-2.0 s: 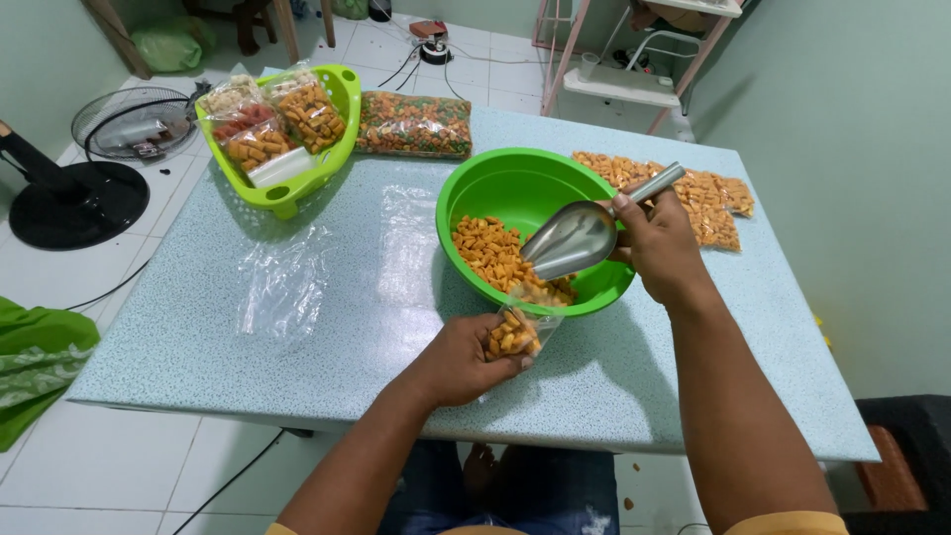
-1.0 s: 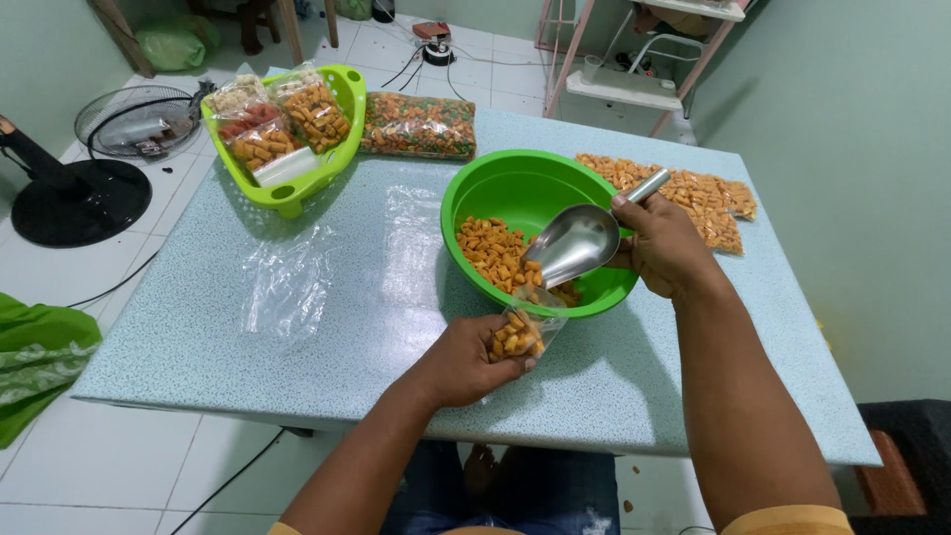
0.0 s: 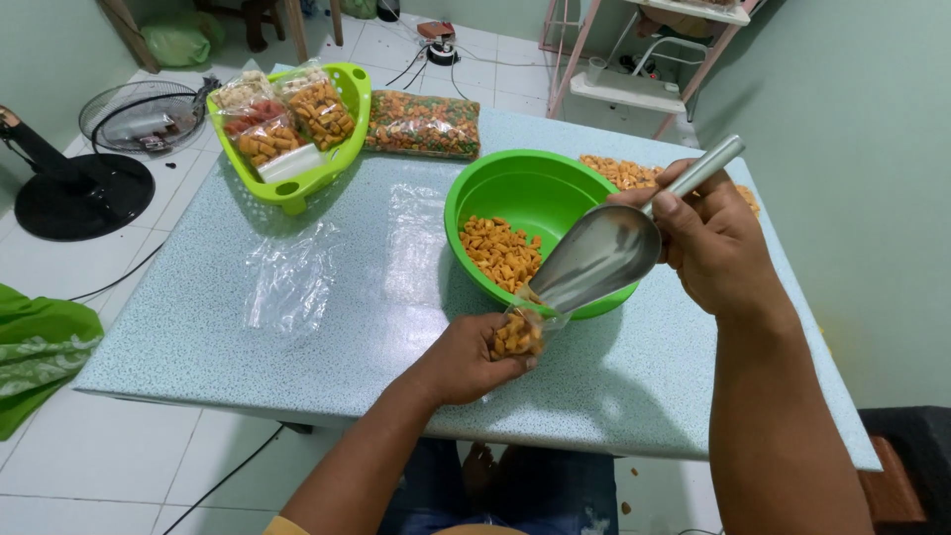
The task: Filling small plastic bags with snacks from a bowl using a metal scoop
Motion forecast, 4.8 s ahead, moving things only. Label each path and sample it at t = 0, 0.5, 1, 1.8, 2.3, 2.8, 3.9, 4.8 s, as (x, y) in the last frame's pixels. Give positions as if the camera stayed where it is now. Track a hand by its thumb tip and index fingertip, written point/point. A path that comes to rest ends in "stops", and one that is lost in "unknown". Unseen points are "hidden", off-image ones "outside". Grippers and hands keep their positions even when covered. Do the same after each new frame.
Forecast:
metal scoop: (615, 245) (574, 227) (586, 243) (589, 236) (619, 222) (609, 231) (575, 246) (614, 238)
right hand: (663, 197)/(660, 178) (594, 191)/(605, 181) (619, 196)/(618, 195) (617, 195)/(611, 200) (657, 180)/(645, 188) (651, 175)/(644, 167) (599, 204)/(598, 204) (656, 180)/(651, 174)

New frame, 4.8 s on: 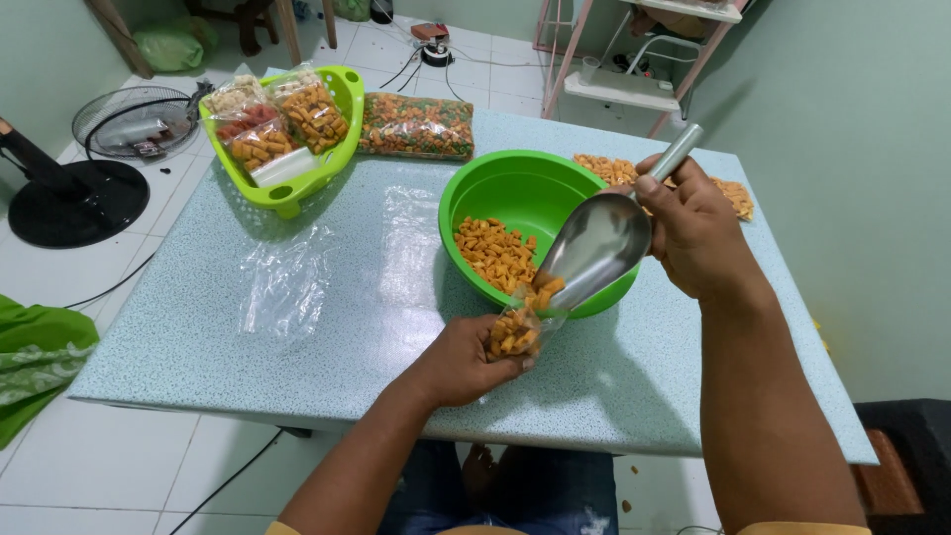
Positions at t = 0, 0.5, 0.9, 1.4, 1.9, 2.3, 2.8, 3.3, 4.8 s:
metal scoop: (608, 236) (564, 232) (572, 247) (565, 244) (558, 238) (556, 242) (584, 229) (611, 233) (546, 231)
right hand: (649, 178)/(644, 173) (602, 187)/(604, 184) (602, 201)/(604, 200) (590, 200)/(589, 201) (585, 193)/(582, 197) (579, 198)/(577, 201) (616, 188)/(606, 194) (655, 182)/(652, 173) (576, 184)/(577, 180)

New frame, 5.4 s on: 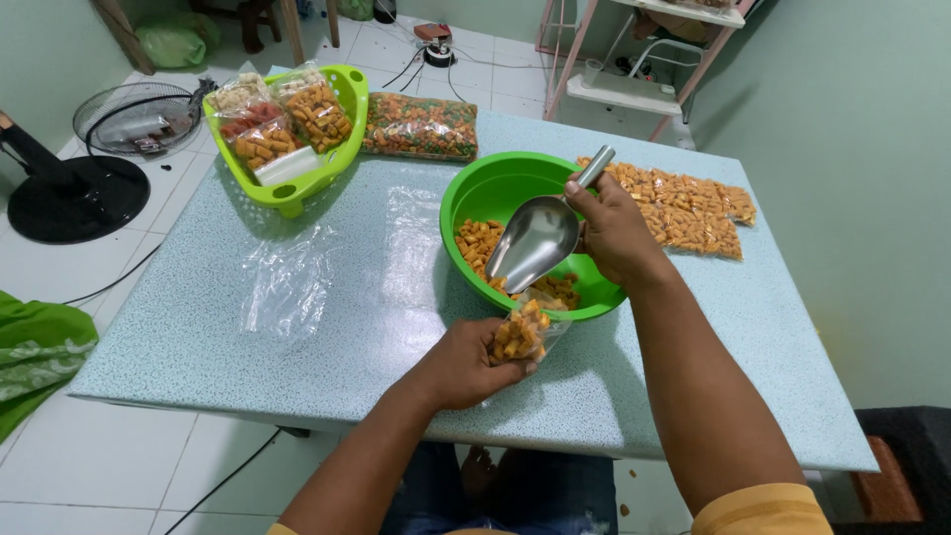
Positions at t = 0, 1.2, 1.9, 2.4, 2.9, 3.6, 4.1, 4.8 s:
metal scoop: (542, 233) (600, 242) (569, 279) (555, 257) stops
small clear bag of orange snacks: (523, 333) (520, 329) (520, 340) (561, 365) (577, 381) (575, 372) (582, 377) (587, 376)
left hand: (532, 365)/(525, 356) (532, 360)/(528, 352) (537, 371)/(534, 357) (575, 404)/(573, 388) (580, 417)/(581, 383) (574, 404)/(581, 376) (571, 416)/(583, 373) (574, 408)/(582, 360)
right hand: (574, 184)/(574, 181) (652, 186)/(644, 172) (574, 298)/(582, 278) (595, 393)/(612, 340) (597, 375)/(598, 369) (600, 374)/(597, 361) (608, 362)/(594, 362) (613, 359)/(595, 364)

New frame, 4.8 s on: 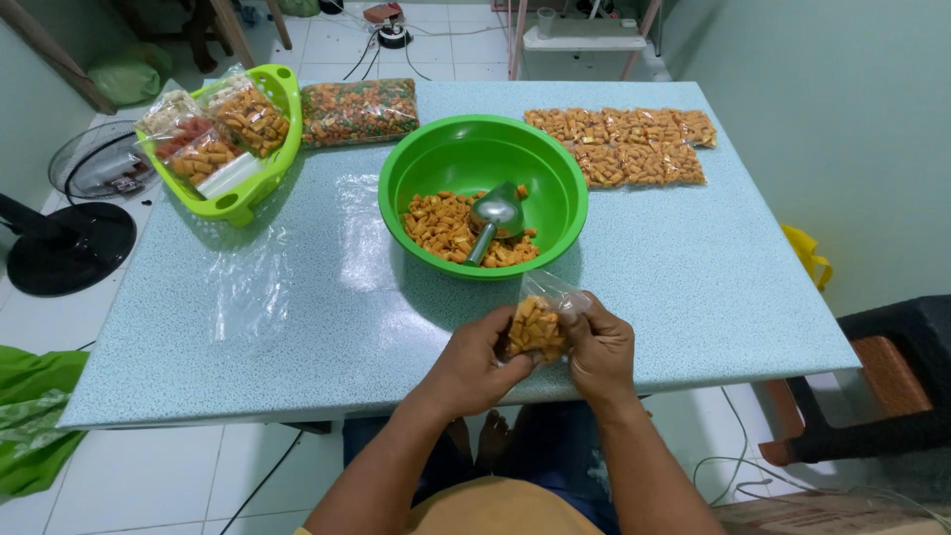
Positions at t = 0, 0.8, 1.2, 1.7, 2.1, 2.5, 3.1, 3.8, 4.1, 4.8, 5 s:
small clear bag of orange snacks: (539, 324) (540, 326) (541, 325) (538, 327) (524, 326) (526, 321) (530, 327) (528, 341) (527, 351) (533, 360) (535, 361)
left hand: (530, 356)/(533, 309) (527, 348)/(531, 302) (529, 359)/(530, 292) (539, 344)/(541, 317) (525, 333)/(526, 312) (535, 349)/(530, 307) (528, 349)/(536, 327) (541, 360)/(536, 337) (539, 364)/(541, 334) (535, 377)/(543, 344) (536, 380)/(542, 355)
right hand: (561, 303)/(546, 311) (560, 301)/(545, 306) (562, 305)/(548, 307) (561, 305)/(550, 299) (524, 323)/(523, 305) (530, 330)/(530, 303) (528, 335)/(530, 315) (556, 320)/(559, 299) (566, 317)/(563, 311) (547, 321)/(515, 307) (547, 333)/(519, 329)

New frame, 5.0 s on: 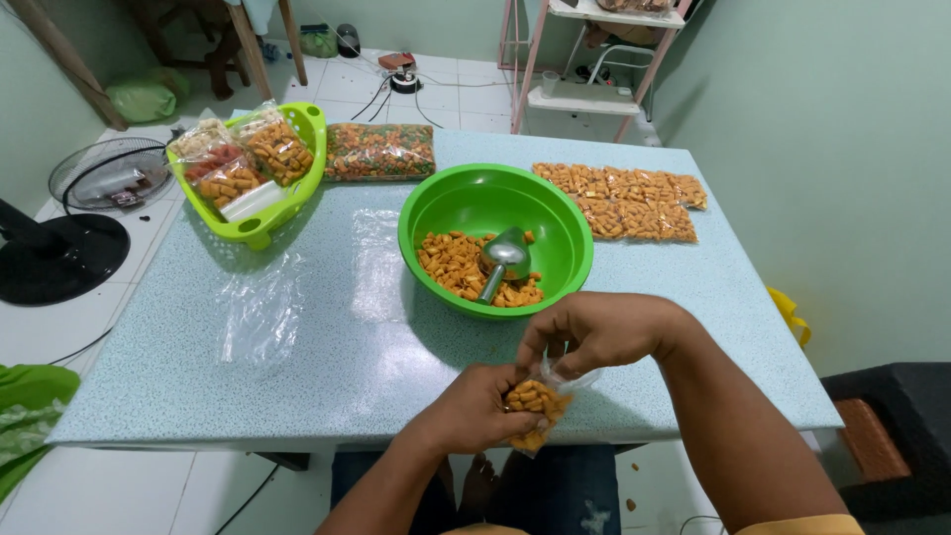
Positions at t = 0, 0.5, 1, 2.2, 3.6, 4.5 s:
small clear bag of orange snacks: (538, 403) (536, 398) (537, 397) (528, 377) (536, 379) (542, 362)
left hand: (538, 423)/(543, 398) (535, 418)/(548, 386) (535, 415)/(547, 387) (536, 395)/(531, 392) (537, 393)/(541, 374) (534, 398)/(537, 356)
right hand: (552, 375)/(525, 371) (589, 347)/(588, 323) (584, 335)/(578, 330) (548, 356)/(541, 348) (572, 350)/(564, 343) (532, 377)/(537, 361)

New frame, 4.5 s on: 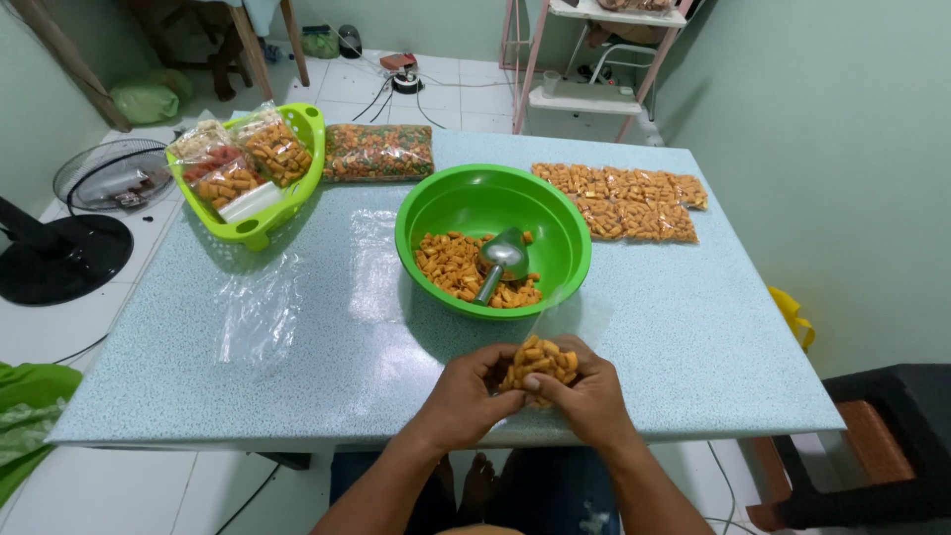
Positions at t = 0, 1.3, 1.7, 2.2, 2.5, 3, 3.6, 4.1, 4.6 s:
small clear bag of orange snacks: (541, 364) (536, 390) (536, 394) (537, 396) (531, 387) (529, 391) (519, 385) (525, 383) (525, 402)
left hand: (533, 401)/(536, 358) (541, 398)/(544, 391) (541, 400)/(540, 395) (542, 401)/(546, 394) (536, 393)/(541, 379) (530, 374)/(536, 361) (517, 353)/(523, 346) (520, 418)/(522, 405) (517, 446)/(517, 438)
right hand: (531, 380)/(536, 363) (563, 333)/(560, 331) (533, 357)/(531, 298) (525, 348)/(538, 342) (620, 313)/(611, 291) (554, 363)/(545, 368) (552, 360)/(545, 368) (561, 409)/(549, 401) (560, 436)/(552, 422)

